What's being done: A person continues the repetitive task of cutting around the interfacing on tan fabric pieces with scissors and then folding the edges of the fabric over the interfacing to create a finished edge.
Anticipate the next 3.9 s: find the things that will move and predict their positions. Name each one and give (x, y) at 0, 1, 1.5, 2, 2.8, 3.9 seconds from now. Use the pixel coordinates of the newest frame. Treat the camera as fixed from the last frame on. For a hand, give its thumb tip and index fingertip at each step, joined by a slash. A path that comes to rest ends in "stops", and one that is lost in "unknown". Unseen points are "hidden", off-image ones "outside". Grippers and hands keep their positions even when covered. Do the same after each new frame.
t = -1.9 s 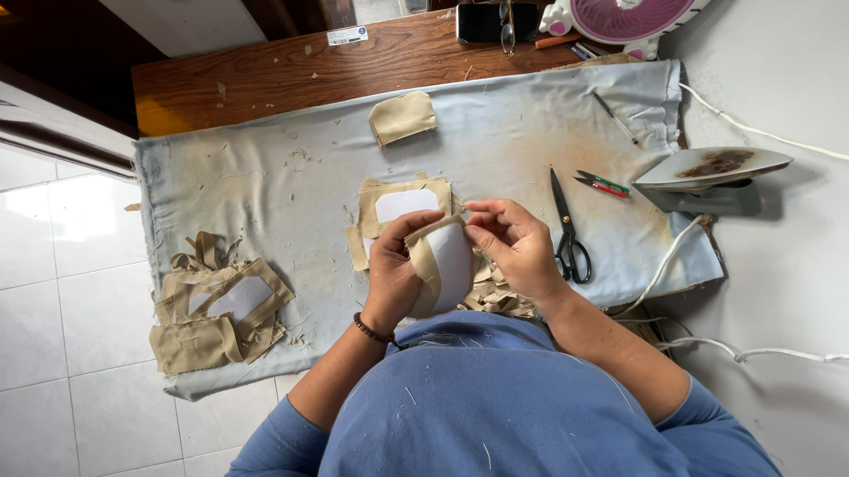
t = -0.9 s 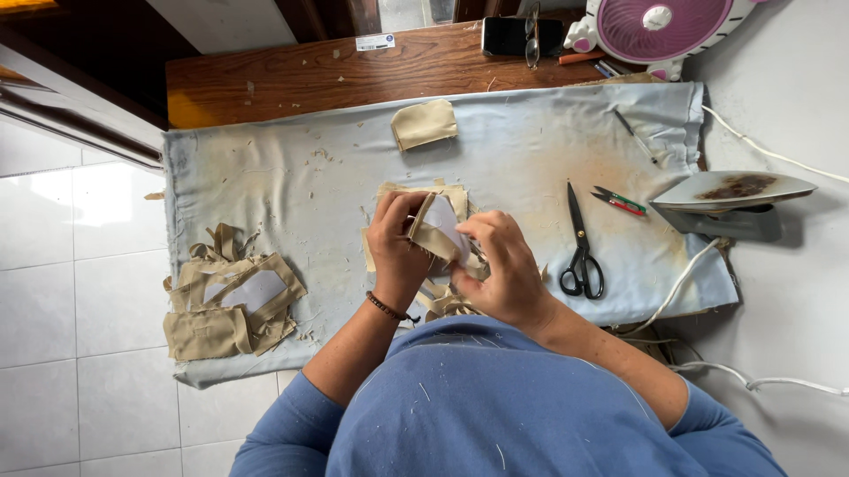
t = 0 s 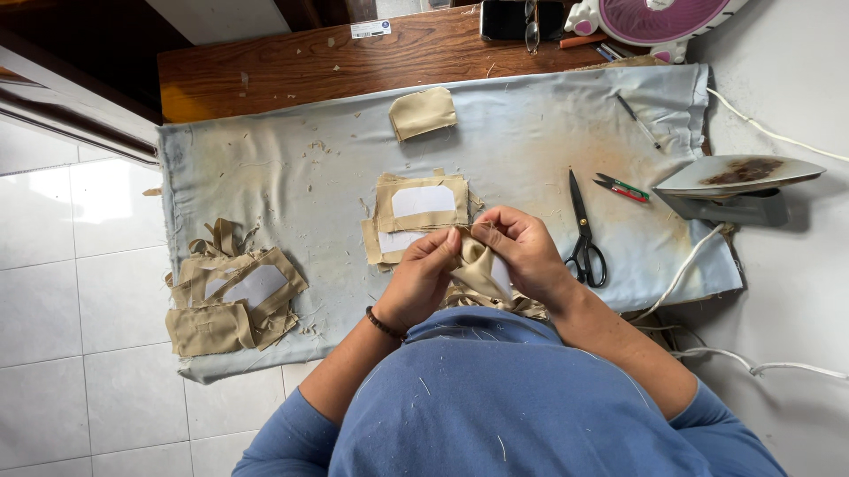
tan fabric flap with white interfacing: (478, 264) (474, 253) (480, 251) (477, 256) (475, 234) (476, 223)
left hand: (458, 237)/(464, 258) (463, 231)/(470, 234) (483, 260)/(470, 260) (467, 262)/(464, 201) (466, 237)/(463, 215) (446, 227)/(467, 206)
right hand: (475, 234)/(472, 236) (484, 245)/(492, 226) (505, 223)/(480, 226) (487, 242)/(500, 247) (478, 247)/(499, 260) (474, 258)/(489, 242)

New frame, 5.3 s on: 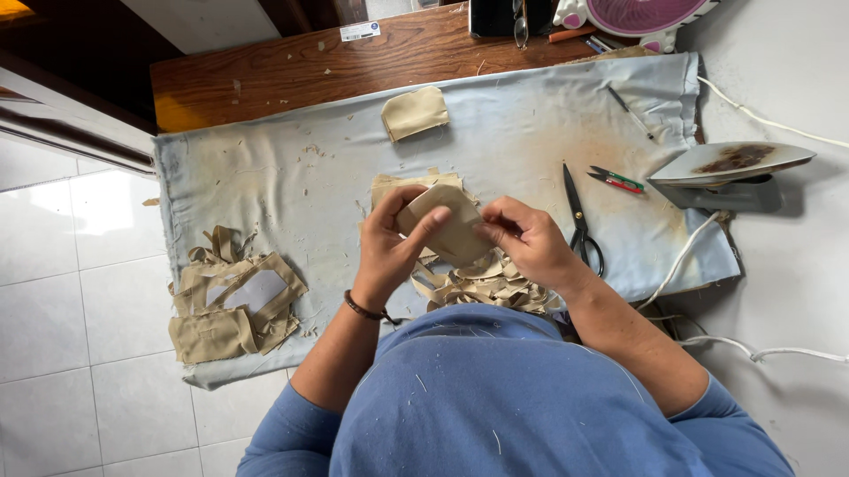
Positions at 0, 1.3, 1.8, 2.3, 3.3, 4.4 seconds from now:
tan fabric flap with white interfacing: (446, 225) (467, 226) (473, 232) (466, 214) (417, 179) (413, 114)
left hand: (448, 219)/(432, 198) (460, 212)/(462, 208) (465, 236)/(457, 221) (432, 207)/(428, 204) (367, 192)/(365, 189) (416, 228)/(420, 191)
right hand: (480, 232)/(478, 232) (477, 215)/(479, 214) (494, 197)/(498, 206) (501, 197)/(500, 201) (443, 174)/(448, 175) (443, 210)/(452, 190)

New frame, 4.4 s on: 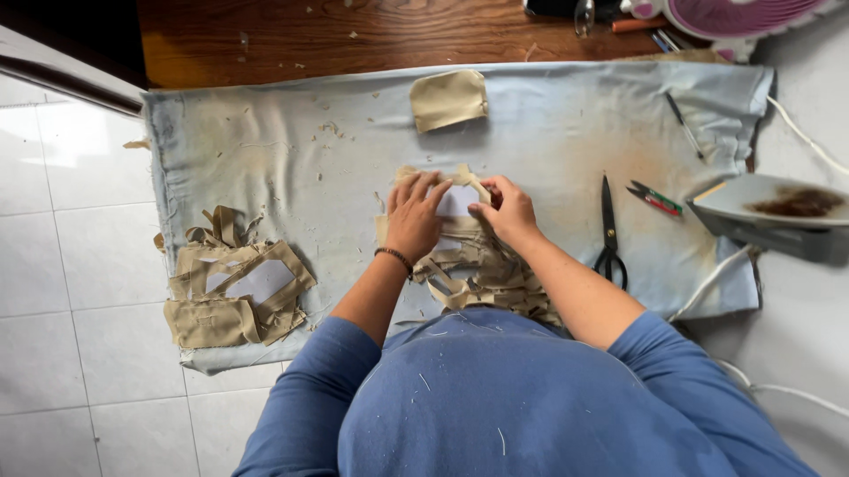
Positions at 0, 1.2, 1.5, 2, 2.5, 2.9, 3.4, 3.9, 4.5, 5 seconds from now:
tan fabric flap with white interfacing: (448, 199) (505, 227) (521, 231) (497, 251) (475, 299) (437, 319) (426, 332) (437, 330) (450, 335) (455, 335)
large black scissors: (609, 236) (609, 236) (609, 236) (609, 236) (604, 245) (562, 291) (538, 292) stops
bunch of tan fabric scraps: (491, 278) (582, 344) (588, 340) hidden hidden hidden hidden hidden hidden hidden
left hand: (440, 229)/(450, 190) (465, 210)/(464, 211) (468, 214)/(465, 219) (475, 245)/(474, 223) (482, 266)/(481, 257) (458, 275)/(460, 265) (453, 276)/(454, 268) (462, 275)/(462, 268) (470, 281)/(468, 271) (474, 286)/(474, 274)
right hand: (471, 212)/(483, 190) (591, 358)/(603, 347) (591, 359)/(595, 352) (593, 324)/(597, 333) (590, 293)/(602, 280) (564, 352)/(568, 326) (547, 348)/(563, 326) (553, 342)/(574, 327) (545, 346)/(576, 333) (540, 340)/(572, 335)

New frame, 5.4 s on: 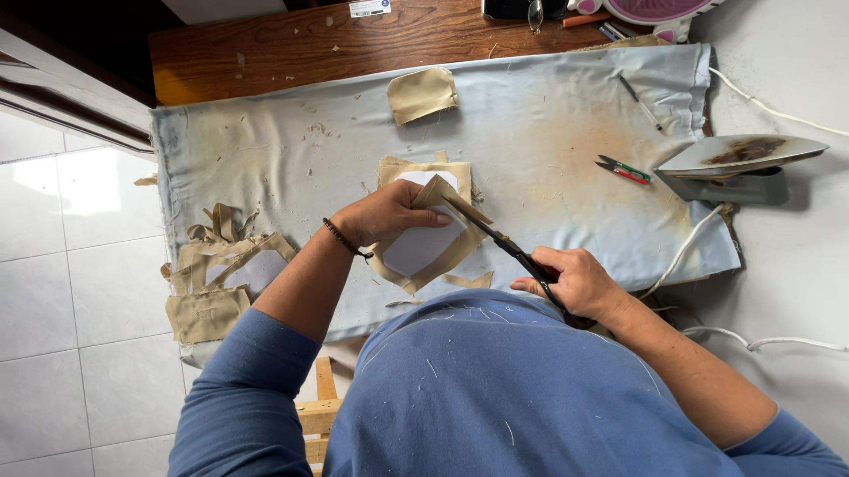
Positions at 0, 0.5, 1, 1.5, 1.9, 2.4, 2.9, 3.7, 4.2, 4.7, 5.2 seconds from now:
tan fabric flap with white interfacing: (426, 236) (418, 245) (419, 251) (417, 249) (417, 250) (445, 253) (445, 188) (416, 185) (420, 183) (417, 182) (425, 187)
large black scissors: (508, 245) (513, 253) (515, 249) (516, 253) (514, 253) (526, 188) (533, 188) (506, 246) (510, 245) (505, 239) (503, 239)
left hand: (454, 234)/(454, 228) (432, 237)/(429, 230) (435, 240)/(433, 233) (434, 241)/(433, 234) (439, 248)/(439, 239) (473, 248)/(467, 236) (462, 200)/(453, 180) (439, 194)/(433, 183) (443, 199)/(437, 182) (442, 200)/(436, 187) (450, 205)/(444, 192)
right hand: (515, 289)/(546, 285) (529, 302)/(552, 289) (533, 299)/(562, 287) (534, 298)/(563, 293) (532, 296)/(559, 293) (481, 261)/(503, 245) (474, 243)/(497, 242) (509, 292)/(529, 293) (511, 293)/(534, 297) (507, 287)/(532, 292) (503, 289)/(528, 292)

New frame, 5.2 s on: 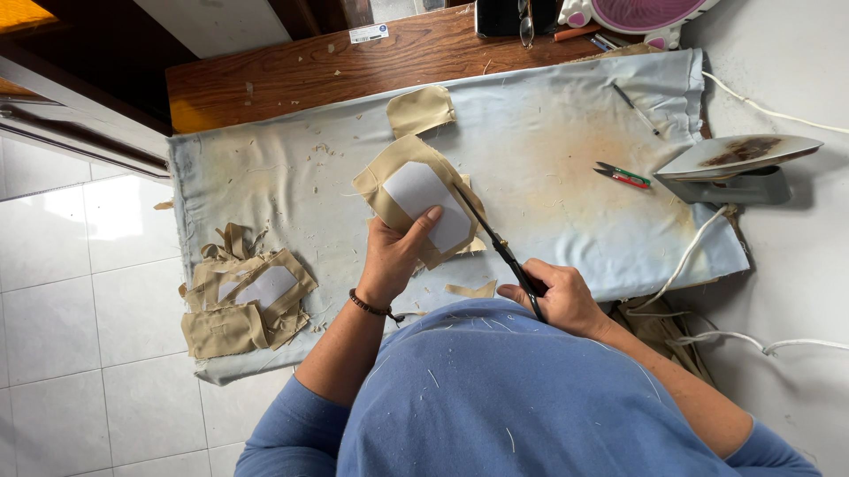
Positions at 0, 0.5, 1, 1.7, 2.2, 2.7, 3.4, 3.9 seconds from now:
tan fabric flap with white interfacing: (419, 200) (423, 199) (433, 205) (429, 211) (431, 221) (438, 223) (441, 245) (443, 241)
large black scissors: (501, 248) (503, 246) (505, 242) (504, 248) (507, 247) (511, 246) (527, 255) (525, 251)
left hand: (444, 216)/(438, 204) (439, 207)/(432, 193) (433, 201)/(437, 197) (430, 200)/(434, 206) (439, 205)/(442, 214) (445, 208)/(447, 219) (461, 236)/(455, 233) (456, 218)/(456, 227)
right hand: (502, 297)/(528, 300) (502, 293)/(527, 298) (501, 289)/(525, 296) (505, 301)/(527, 302) (511, 295)/(535, 298) (511, 293)/(534, 299) (541, 305)/(564, 297) (535, 301)/(560, 296)

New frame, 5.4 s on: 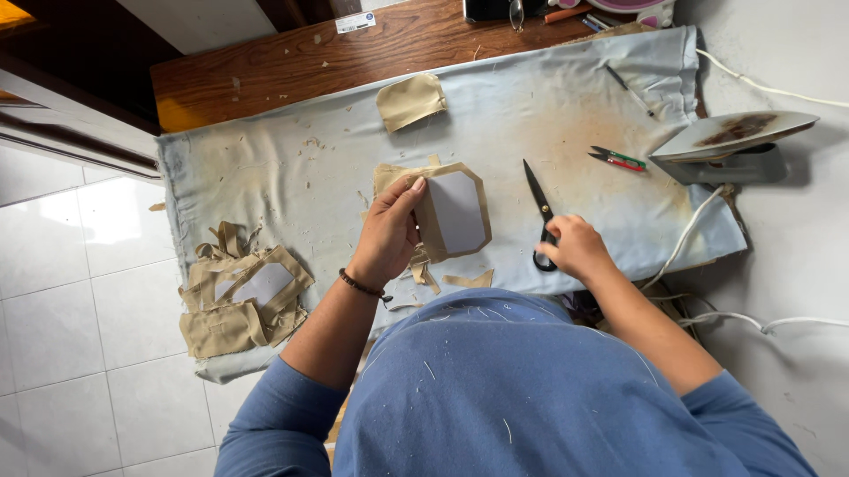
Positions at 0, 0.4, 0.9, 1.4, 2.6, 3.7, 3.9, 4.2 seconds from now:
tan fabric flap with white interfacing: (450, 212) (459, 209) (446, 228) (446, 230) (437, 214) (470, 233) (474, 226) (476, 226)
left hand: (419, 192)/(433, 192) (446, 212)/(451, 215) (458, 226)/(437, 227) (447, 222)/(441, 198) (453, 213)/(434, 196) (452, 195)/(463, 208) (461, 195)/(470, 201) (464, 198)/(469, 201)
right hand: (539, 257)/(552, 240) (492, 198)/(509, 183) (460, 229)/(465, 223) (477, 204)/(481, 190) (467, 224)/(447, 218) (487, 223)/(489, 214) (499, 218)/(498, 208) (483, 223)/(488, 201)

